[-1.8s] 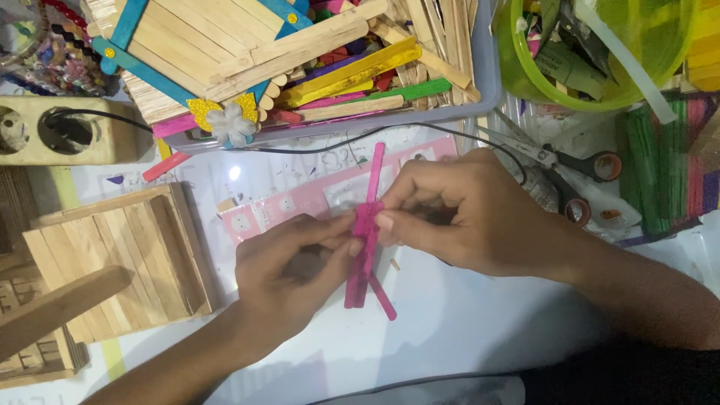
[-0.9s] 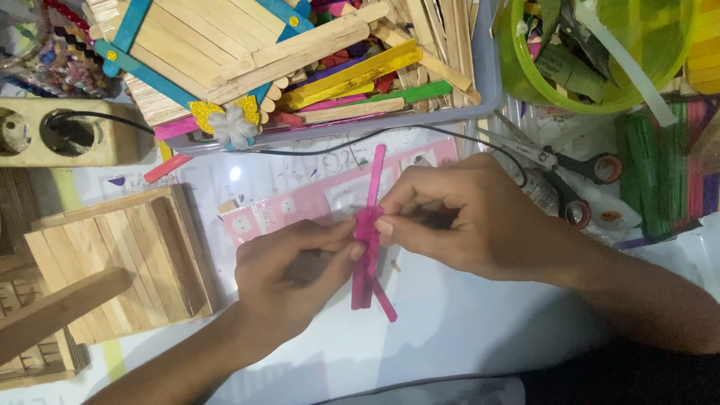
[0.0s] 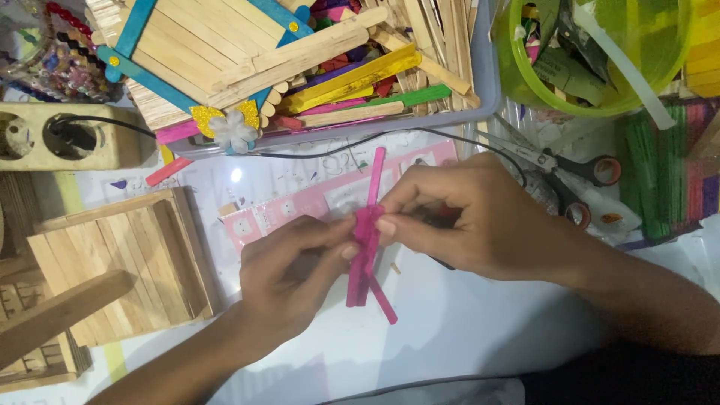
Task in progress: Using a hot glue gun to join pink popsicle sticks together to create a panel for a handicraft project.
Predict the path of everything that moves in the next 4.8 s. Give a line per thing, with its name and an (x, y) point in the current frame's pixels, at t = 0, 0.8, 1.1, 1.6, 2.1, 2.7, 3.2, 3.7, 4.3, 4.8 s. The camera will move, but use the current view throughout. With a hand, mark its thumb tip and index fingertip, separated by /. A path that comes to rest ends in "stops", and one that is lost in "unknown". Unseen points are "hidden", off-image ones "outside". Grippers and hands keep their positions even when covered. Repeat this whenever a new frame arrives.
pink popsicle stick panel: (363, 255) (371, 257) (371, 258) (371, 259) (371, 261) (366, 259) (368, 259) (370, 260) (372, 263) (376, 266)
left hand: (352, 249)/(349, 227) (357, 256)/(337, 209) (357, 257)/(338, 213) (357, 258)/(336, 215) (358, 258)/(337, 217) (353, 258)/(335, 218) (357, 259)/(341, 220) (361, 260)/(345, 221) (362, 264)/(343, 227) (365, 270)/(341, 253)
right hand: (381, 231)/(376, 232) (378, 224)/(363, 191) (375, 244)/(359, 202) (372, 248)/(360, 210) (377, 243)/(362, 209) (399, 192)/(388, 179) (379, 246)/(356, 233) (382, 238)/(358, 223) (385, 240)/(361, 226) (390, 235)/(367, 215)

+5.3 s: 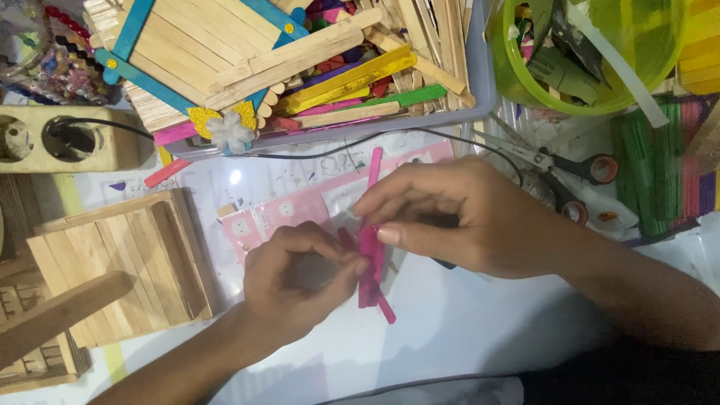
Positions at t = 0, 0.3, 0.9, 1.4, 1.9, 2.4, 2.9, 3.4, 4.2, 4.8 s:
pink popsicle stick panel: (371, 266) (372, 265) (379, 271) (381, 274) (365, 310) (351, 277) (359, 270) (355, 269) (357, 255) (359, 232)
left hand: (361, 268)/(337, 254) (364, 266)/(337, 256) (373, 271)/(354, 261) (373, 274)/(356, 234) (366, 276)/(370, 264) (343, 252)/(392, 271) (344, 260)/(390, 278) (342, 257)/(385, 272) (348, 250)/(355, 245) (346, 243)/(344, 235)
right hand: (384, 240)/(355, 215) (387, 225)/(366, 208) (392, 233)/(369, 214) (401, 195)/(379, 172) (385, 244)/(367, 237) (390, 220)/(375, 212) (391, 207)/(378, 202) (396, 199)/(380, 195) (394, 202)/(382, 200) (394, 213)/(380, 210)

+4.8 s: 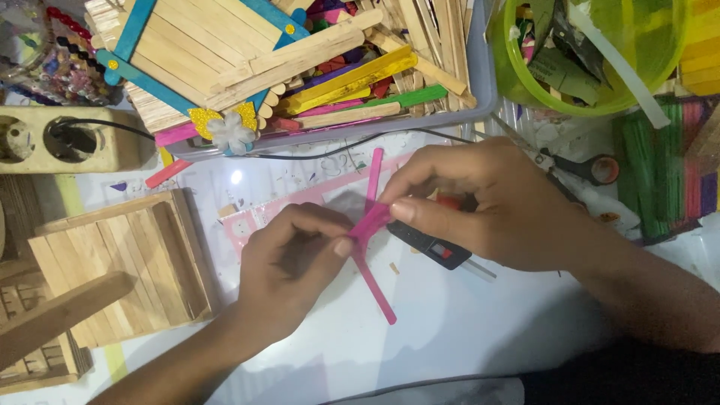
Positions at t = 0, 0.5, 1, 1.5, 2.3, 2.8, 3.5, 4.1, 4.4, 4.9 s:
pink popsicle stick panel: (360, 233) (325, 225) (308, 212) (312, 218) (324, 208) (332, 216) (331, 236) (323, 246) (316, 239) (315, 240)
pink popsicle stick: (370, 197) (370, 197) (370, 197) (370, 197) (370, 197) (370, 197) (370, 197) (370, 197) (370, 197) (364, 212)
left hand: (347, 244)/(345, 236) (319, 225)/(309, 217) (301, 217)/(300, 197) (305, 218)/(300, 199) (322, 217)/(272, 206) (329, 227)/(279, 212) (327, 232)/(322, 228) (320, 241)/(323, 237) (314, 237)/(315, 236) (312, 237)/(314, 233)
right hand: (394, 214)/(381, 210) (399, 204)/(396, 200) (463, 215)/(455, 223) (460, 256)/(457, 263) (420, 273)/(421, 275) (407, 241)/(404, 249) (423, 245)/(410, 252) (437, 179)/(432, 196) (393, 183)/(399, 198) (398, 186)/(389, 181)

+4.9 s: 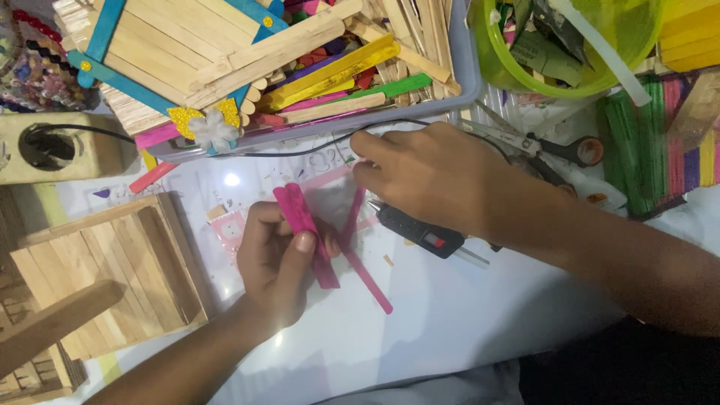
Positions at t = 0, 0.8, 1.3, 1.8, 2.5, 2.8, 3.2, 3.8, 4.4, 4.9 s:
pink popsicle stick panel: (307, 236) (317, 233) (333, 228) (355, 188) (383, 203) (388, 206) (394, 204) (387, 194) (388, 196) (377, 191)
pink popsicle stick: (356, 206) (349, 193) (339, 203) (375, 178) (403, 189) (406, 191) (408, 191) (402, 184) (403, 187) (393, 181)
left hand: (304, 233)/(306, 230) (319, 230)/(310, 226) (345, 229)/(324, 212) (377, 201)/(354, 170) (407, 216)/(400, 198) (410, 219)/(396, 209) (407, 219)/(398, 210) (402, 213)/(393, 195) (404, 212)/(395, 195) (397, 205)/(386, 192)
right hand: (389, 178)/(379, 173) (383, 240)/(378, 231) (367, 248)/(372, 237) (395, 228)/(401, 220) (420, 236)/(422, 223) (422, 242)/(422, 230) (418, 243)/(417, 242) (415, 239)/(411, 232) (416, 242)/(410, 230) (413, 241)/(418, 237)

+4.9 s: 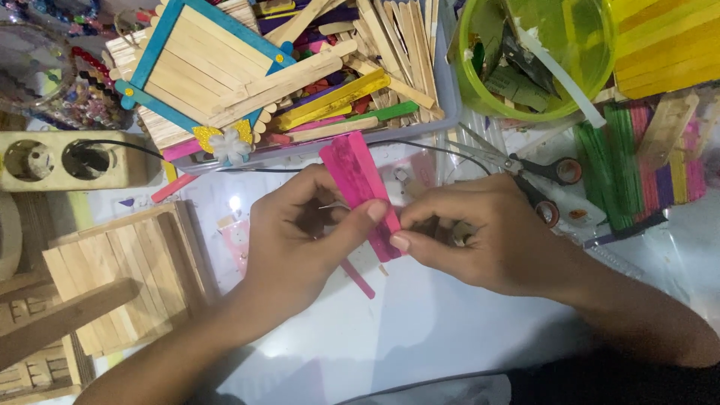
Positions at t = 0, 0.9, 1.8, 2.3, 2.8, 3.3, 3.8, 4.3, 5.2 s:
pink popsicle stick panel: (363, 197) (369, 186) (366, 194) (366, 186) (355, 197) (343, 190) (362, 195) (371, 202) (376, 211)
pink popsicle stick: (378, 189) (382, 177) (381, 187) (382, 183) (370, 197) (356, 190) (376, 194) (384, 202) (387, 212)
black hot glue gun: hidden hidden hidden (418, 235) (418, 235) (421, 233) (584, 186) (540, 194) (511, 208)
left hand: (380, 209)/(371, 198) (391, 216)/(389, 208) (378, 213)/(370, 217) (376, 202)/(375, 203) (357, 221)/(352, 226) (344, 211)/(331, 223) (359, 225)/(353, 224) (378, 223)/(361, 231) (383, 229)/(364, 238)
right hand: (395, 241)/(401, 239) (396, 232)/(399, 230) (386, 235)/(397, 238) (427, 211)/(423, 201) (471, 197)/(411, 193) (443, 210)/(417, 205) (513, 192)/(525, 142) (521, 236)/(496, 153) (503, 240)/(497, 174)

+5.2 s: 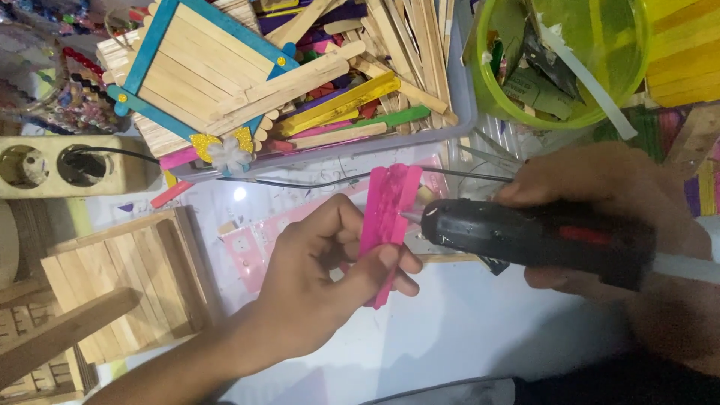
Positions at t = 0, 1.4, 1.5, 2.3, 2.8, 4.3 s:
pink popsicle stick panel: (385, 232) (388, 237) (388, 237) (386, 239) (389, 244) (391, 248)
pink popsicle stick: (397, 233) (401, 237) (401, 237) (401, 239) (405, 244) (406, 248)
black hot glue gun: (534, 236) (547, 237) (540, 236) (540, 231) (553, 233) (561, 245)
left hand: (393, 252)/(371, 260) (396, 254)/(370, 265) (398, 255)/(373, 265) (397, 256)/(370, 265) (400, 263)/(373, 271) (402, 266)/(375, 272)
right hand: (522, 266)/(518, 194) (533, 279)/(531, 190) (525, 290)/(524, 187) (551, 240)/(528, 190) (542, 287)/(538, 184) (553, 293)/(536, 195)

